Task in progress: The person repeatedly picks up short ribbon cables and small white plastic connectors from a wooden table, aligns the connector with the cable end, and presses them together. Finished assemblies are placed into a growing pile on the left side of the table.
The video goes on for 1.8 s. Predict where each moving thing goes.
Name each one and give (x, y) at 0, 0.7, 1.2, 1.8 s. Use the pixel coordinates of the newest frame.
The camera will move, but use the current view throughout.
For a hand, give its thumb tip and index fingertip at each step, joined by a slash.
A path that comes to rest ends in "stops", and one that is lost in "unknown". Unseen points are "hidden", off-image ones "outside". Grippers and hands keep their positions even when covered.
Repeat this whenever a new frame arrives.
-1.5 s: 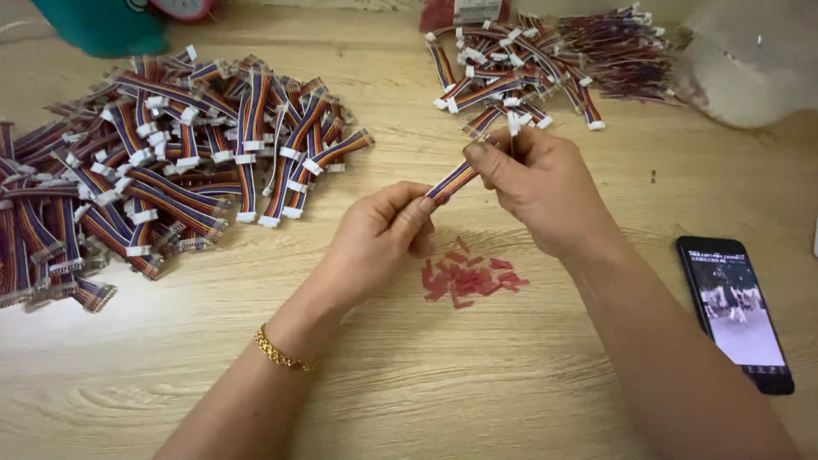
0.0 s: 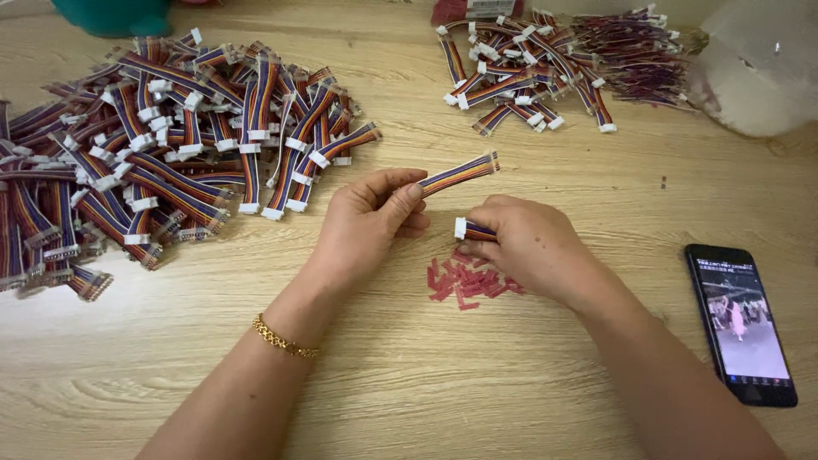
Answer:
ribbon cable with white connector: (481, 233) (471, 224) (481, 221) (494, 207)
right hand: (460, 247)/(471, 238) (458, 241)/(470, 231) (464, 235)/(478, 227) (470, 214)/(468, 217)

